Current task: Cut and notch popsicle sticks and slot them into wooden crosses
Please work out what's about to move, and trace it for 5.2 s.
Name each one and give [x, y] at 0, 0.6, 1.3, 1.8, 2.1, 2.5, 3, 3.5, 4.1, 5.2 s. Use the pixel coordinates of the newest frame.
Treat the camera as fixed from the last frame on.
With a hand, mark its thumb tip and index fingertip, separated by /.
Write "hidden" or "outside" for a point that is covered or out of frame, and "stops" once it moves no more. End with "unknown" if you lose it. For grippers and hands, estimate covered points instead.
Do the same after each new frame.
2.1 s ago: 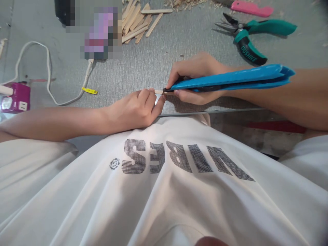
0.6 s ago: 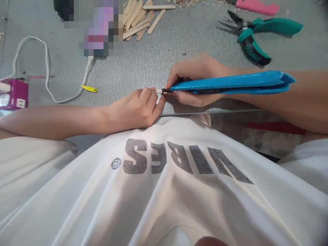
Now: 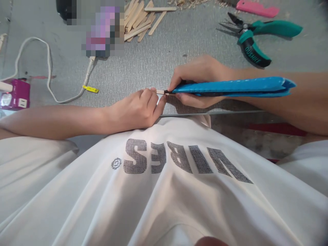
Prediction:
blue utility knife: [230, 88] [228, 92] [231, 81] [227, 82] [225, 84] [228, 80] [226, 84] [228, 76] [220, 69] [215, 68]
wooden popsicle stick: [159, 92] [160, 92] [160, 92] [159, 92] [159, 91] [159, 91] [159, 91] [159, 89] [155, 87] [155, 87]
left hand: [151, 108]/[165, 95] [153, 114]/[166, 97] [152, 111]/[167, 95] [151, 110]/[166, 95] [150, 107]/[165, 94] [150, 107]/[166, 95] [151, 110]/[163, 97] [152, 110]/[166, 96] [146, 89]/[151, 70] [84, 11]/[115, 31]
right hand: [180, 95]/[169, 94] [180, 95]/[169, 93] [178, 93]/[169, 89] [176, 94]/[167, 90] [175, 95]/[166, 92] [176, 94]/[167, 90] [179, 99]/[169, 97] [177, 94]/[168, 93] [174, 91]/[167, 88] [172, 92]/[166, 87]

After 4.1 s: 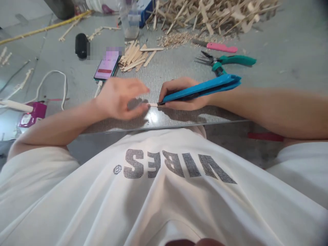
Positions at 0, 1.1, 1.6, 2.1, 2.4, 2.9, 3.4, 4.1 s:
blue utility knife: [199, 91] [196, 90] [195, 91] [196, 90] [197, 89] [198, 113] [190, 119] [189, 119]
left hand: [144, 106]/[148, 91] [97, 53]/[119, 62] unknown

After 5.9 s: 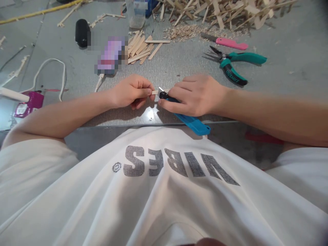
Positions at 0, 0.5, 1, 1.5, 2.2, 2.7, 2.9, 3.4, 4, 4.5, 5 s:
blue utility knife: [184, 115] [189, 118] [188, 119] [189, 119] [229, 44] [205, 42] [201, 42] [185, 53] [196, 55] [186, 95] [189, 109]
wooden popsicle stick: [157, 92] [160, 92] [160, 93] [161, 93] [159, 89] [159, 90] [159, 99] [158, 83] [167, 86] [161, 80] [165, 78]
left hand: [160, 95]/[151, 101] [159, 95]/[152, 102] [157, 97]/[152, 102] [157, 97]/[152, 103] [153, 94]/[153, 99] [153, 96]/[152, 102] [153, 101]/[151, 104] [150, 85]/[149, 90] [164, 93]/[163, 100] [165, 84]/[164, 88] [166, 86]/[164, 95]
right hand: [168, 104]/[162, 102] [167, 107]/[165, 107] [161, 112]/[164, 106] [162, 113]/[164, 111] [180, 68]/[179, 66] [186, 33]/[193, 46] [202, 25]/[193, 38] [179, 66]/[188, 46] [174, 67]/[185, 59] [173, 75]/[174, 82] [162, 91]/[172, 97]

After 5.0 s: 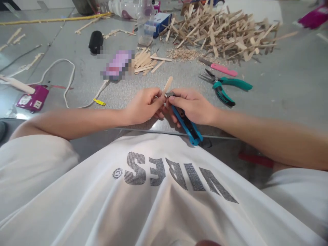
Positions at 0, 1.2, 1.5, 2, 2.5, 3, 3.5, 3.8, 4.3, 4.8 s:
left hand: [165, 97]/[163, 105] [162, 103]/[160, 114] [166, 99]/[163, 109] [164, 95]/[158, 98] [165, 96]/[159, 99] [164, 95]/[158, 98] [170, 99]/[158, 103] [174, 100]/[158, 101] [167, 96]/[158, 100] [169, 101]/[158, 103]

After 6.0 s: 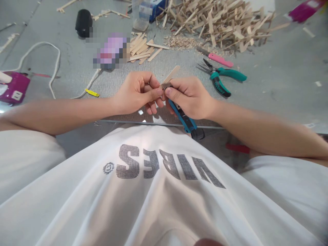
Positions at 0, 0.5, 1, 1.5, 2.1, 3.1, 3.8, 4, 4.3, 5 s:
blue utility knife: [180, 111] [177, 111] [177, 108] [177, 109] [178, 110] [177, 113] [177, 115] [178, 115] stops
wooden popsicle stick: [166, 81] [166, 80] [165, 76] [163, 77] [162, 83] stops
left hand: [174, 90]/[157, 93] [169, 88]/[155, 91] [173, 85]/[155, 87] [173, 92]/[156, 86] [173, 89]/[155, 88] [167, 91]/[154, 88] [169, 94]/[155, 89] [171, 97]/[155, 92] [172, 98]/[154, 94] [161, 96]/[156, 94]
right hand: [155, 91]/[169, 102] [156, 86]/[168, 102] [158, 81]/[169, 96] [158, 86]/[168, 97] [156, 88]/[165, 96] [155, 93]/[162, 100] [157, 94]/[160, 101] [156, 94]/[164, 104] [154, 94]/[167, 105] [157, 92]/[171, 101]

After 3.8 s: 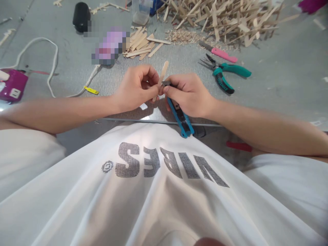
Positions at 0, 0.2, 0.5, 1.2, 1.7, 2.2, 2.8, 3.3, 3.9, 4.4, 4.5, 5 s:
blue utility knife: [178, 112] [179, 113] [180, 116] [181, 114] [181, 114] [182, 106] [182, 106] [182, 106] [181, 107] [186, 114] [186, 113] [187, 110]
left hand: [170, 90]/[155, 85] [172, 93]/[156, 89] [173, 94]/[154, 91] [161, 93]/[156, 90] [165, 96]/[157, 94] [160, 86]/[157, 87] [172, 88]/[156, 89] [175, 84]/[155, 85] [169, 87]/[155, 87] [158, 95]/[156, 92] [156, 95]/[155, 93] [169, 88]/[156, 89]
right hand: [157, 91]/[161, 98] [156, 91]/[164, 101] [154, 91]/[168, 102] [157, 89]/[172, 98] [159, 91]/[170, 101] [164, 84]/[167, 94] [157, 85]/[165, 96] [159, 82]/[165, 92] [162, 87]/[164, 95] [164, 92]/[167, 100] [163, 91]/[167, 100] [161, 87]/[167, 98]

